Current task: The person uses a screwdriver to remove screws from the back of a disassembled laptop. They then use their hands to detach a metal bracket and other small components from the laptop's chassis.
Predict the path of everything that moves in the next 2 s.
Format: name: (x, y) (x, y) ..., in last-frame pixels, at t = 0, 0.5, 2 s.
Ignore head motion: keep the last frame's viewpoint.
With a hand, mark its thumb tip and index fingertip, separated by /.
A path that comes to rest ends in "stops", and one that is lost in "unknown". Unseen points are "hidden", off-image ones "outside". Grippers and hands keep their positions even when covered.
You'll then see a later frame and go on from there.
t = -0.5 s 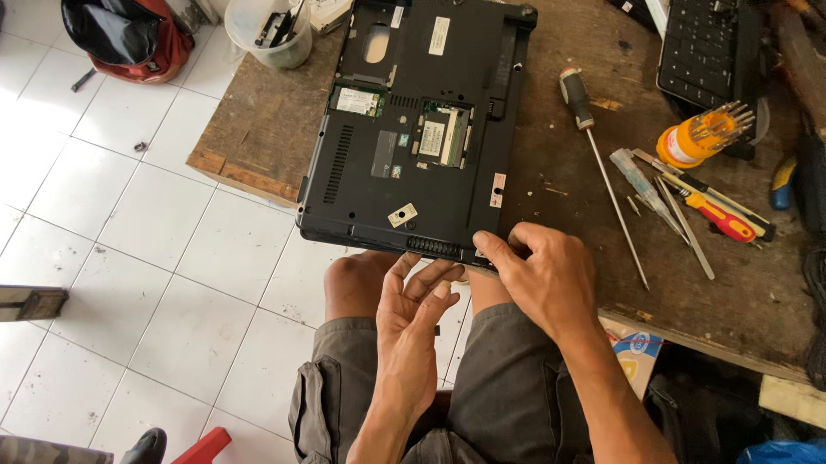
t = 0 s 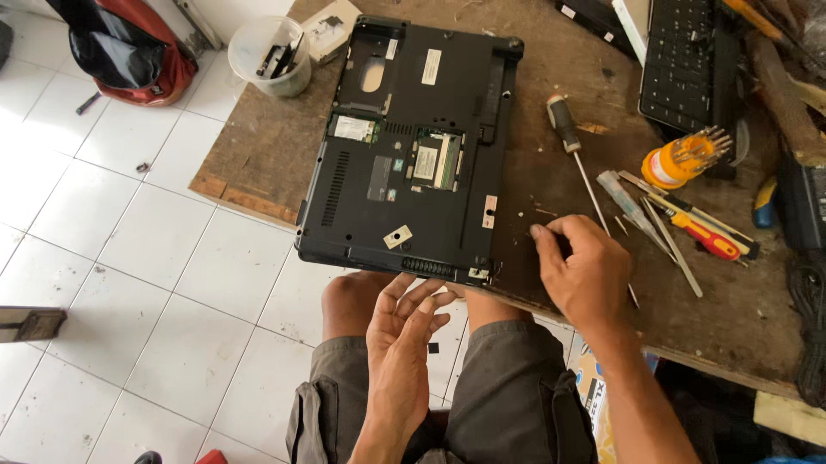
left hand: (425, 299)/(414, 277) (408, 300)/(405, 287) (300, 233)/(293, 210)
right hand: (540, 227)/(549, 240) (537, 228)/(545, 241) (505, 62)/(543, 101)

